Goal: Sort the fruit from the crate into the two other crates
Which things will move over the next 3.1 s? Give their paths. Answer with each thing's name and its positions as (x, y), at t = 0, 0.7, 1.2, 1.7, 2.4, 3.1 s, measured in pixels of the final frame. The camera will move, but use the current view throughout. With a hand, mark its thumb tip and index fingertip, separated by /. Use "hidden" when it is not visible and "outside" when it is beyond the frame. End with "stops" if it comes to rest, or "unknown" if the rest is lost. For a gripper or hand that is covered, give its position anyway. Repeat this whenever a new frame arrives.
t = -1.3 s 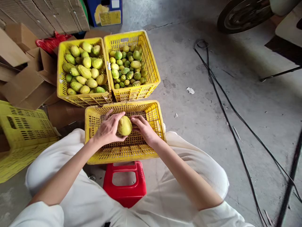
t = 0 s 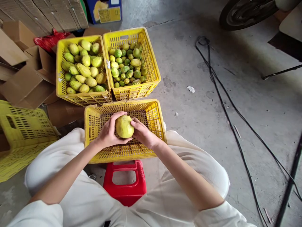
yellow-green mango: (125, 127) (118, 137) (107, 116) (78, 71) stops
left hand: (131, 137)/(127, 113) (132, 139)/(133, 130) (104, 139)/(105, 133) (105, 140)/(104, 134) (94, 142)/(99, 132) (38, 160)/(57, 150)
right hand: (130, 122)/(129, 124) (120, 132)/(119, 130) (111, 108)/(115, 108) (112, 99)/(111, 98) (170, 130)/(167, 128) (178, 131)/(179, 137)

